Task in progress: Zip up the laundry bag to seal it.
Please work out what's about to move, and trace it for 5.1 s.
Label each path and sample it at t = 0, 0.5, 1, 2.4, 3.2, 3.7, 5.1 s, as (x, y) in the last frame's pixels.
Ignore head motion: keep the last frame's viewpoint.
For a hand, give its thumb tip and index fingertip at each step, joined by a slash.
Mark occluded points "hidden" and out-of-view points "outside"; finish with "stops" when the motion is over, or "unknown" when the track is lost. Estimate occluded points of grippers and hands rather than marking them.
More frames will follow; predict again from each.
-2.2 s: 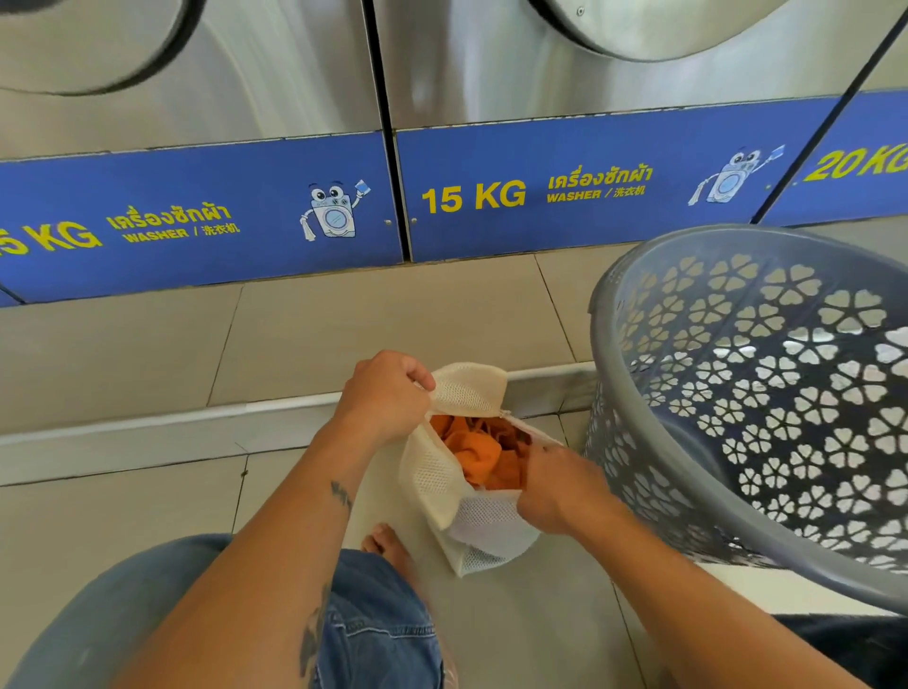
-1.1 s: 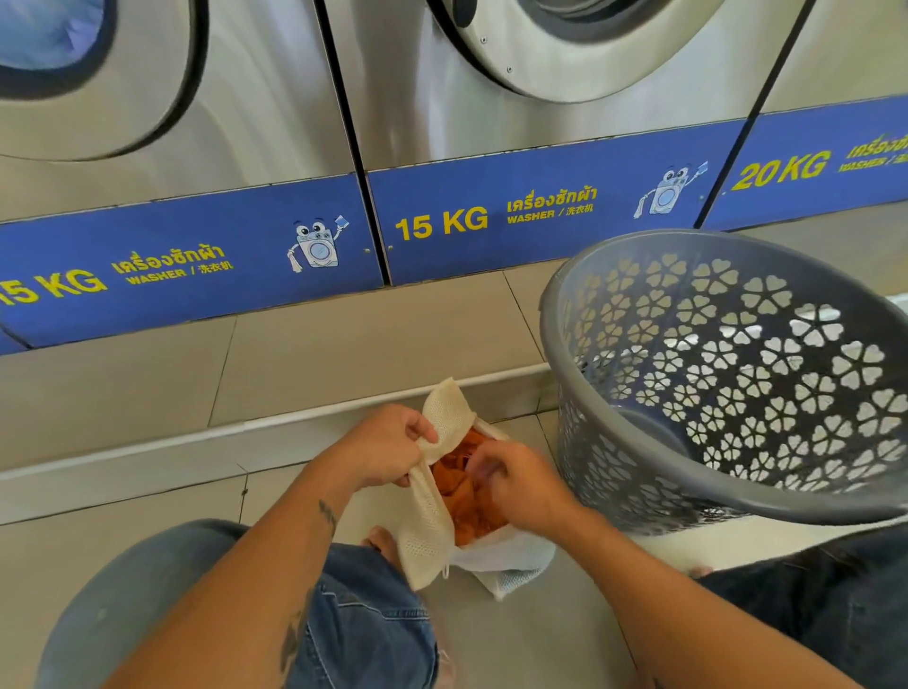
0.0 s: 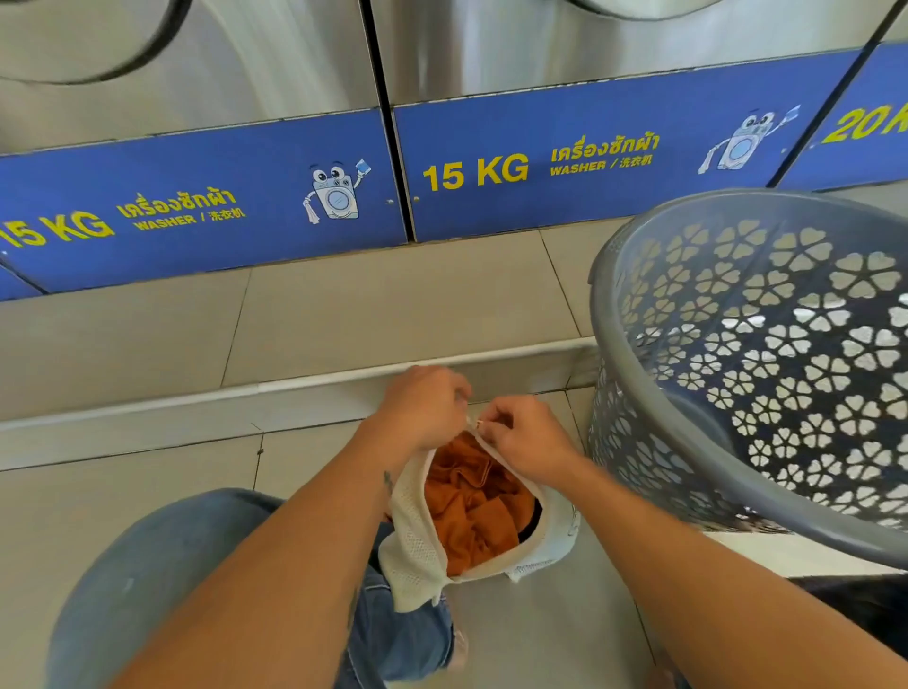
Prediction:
white mesh laundry bag: (477, 511) (483, 531) (469, 524) (468, 494) (462, 483) (481, 504) (482, 491)
left hand: (461, 398)/(473, 395) (454, 434)/(457, 443) (444, 434)/(444, 452) (465, 425)/(474, 425) (425, 421)/(435, 424) (488, 475)/(484, 516) (500, 494)/(501, 517)
right hand: (482, 425)/(478, 433) (489, 443)/(492, 452) (482, 439)/(484, 438) (501, 475)/(510, 479) (482, 543)/(481, 542) (495, 525)/(493, 519) (506, 528)/(507, 534)

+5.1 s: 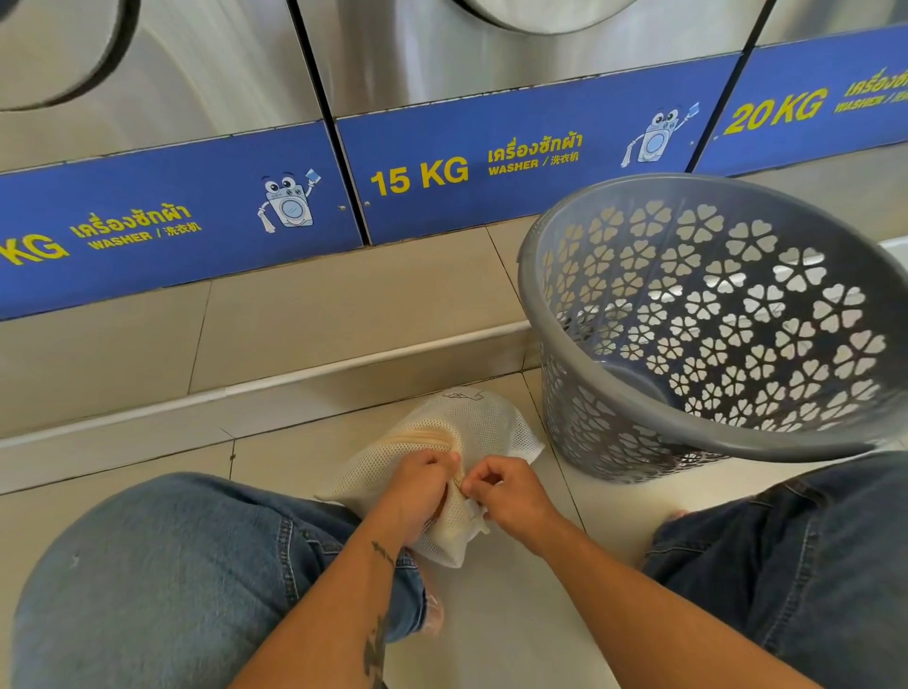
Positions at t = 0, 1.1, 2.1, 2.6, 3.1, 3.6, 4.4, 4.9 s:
left hand: (456, 458)/(457, 478) (435, 477)/(437, 478) (462, 505)/(484, 474) (469, 491)/(484, 475) (476, 495)/(476, 493) (480, 501)/(471, 501) (463, 469)/(466, 496) (463, 470)/(465, 495)
right hand: (464, 489)/(464, 491) (467, 519)/(463, 531) (485, 467)/(477, 473) (479, 461)/(472, 466) (476, 467)/(469, 468) (473, 469)/(466, 471) (481, 497)/(471, 496) (477, 505)/(469, 502)

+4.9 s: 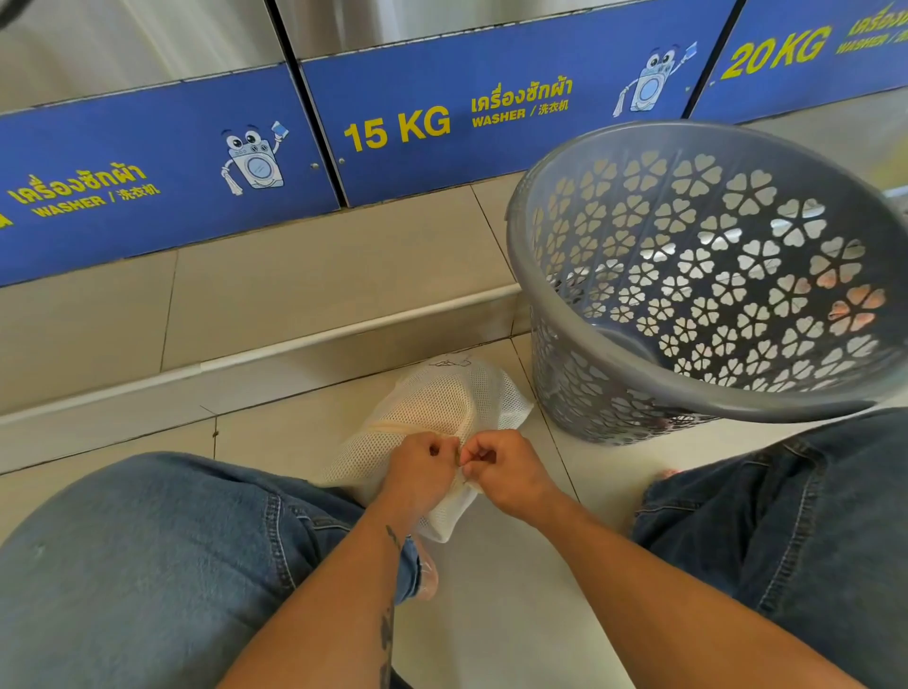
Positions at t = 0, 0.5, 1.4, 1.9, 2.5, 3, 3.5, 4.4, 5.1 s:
white mesh laundry bag: (436, 430) (436, 431) (430, 424) (430, 424) (432, 428) (428, 423) (426, 421) (400, 429) (416, 412)
left hand: (453, 439)/(456, 464) (461, 442)/(470, 453) (460, 435)/(465, 435) (450, 431)/(451, 436) (433, 434)/(438, 442) (412, 424)/(421, 430) (426, 407)/(429, 411) (360, 412)/(322, 406) (376, 392)/(382, 356)
right hand: (469, 474)/(460, 471) (471, 462)/(469, 456) (450, 443)/(461, 448) (458, 450)/(458, 449) (458, 486)/(452, 466) (442, 470)/(455, 480) (455, 466)/(469, 487) (453, 382)/(465, 357) (439, 378)/(475, 336)

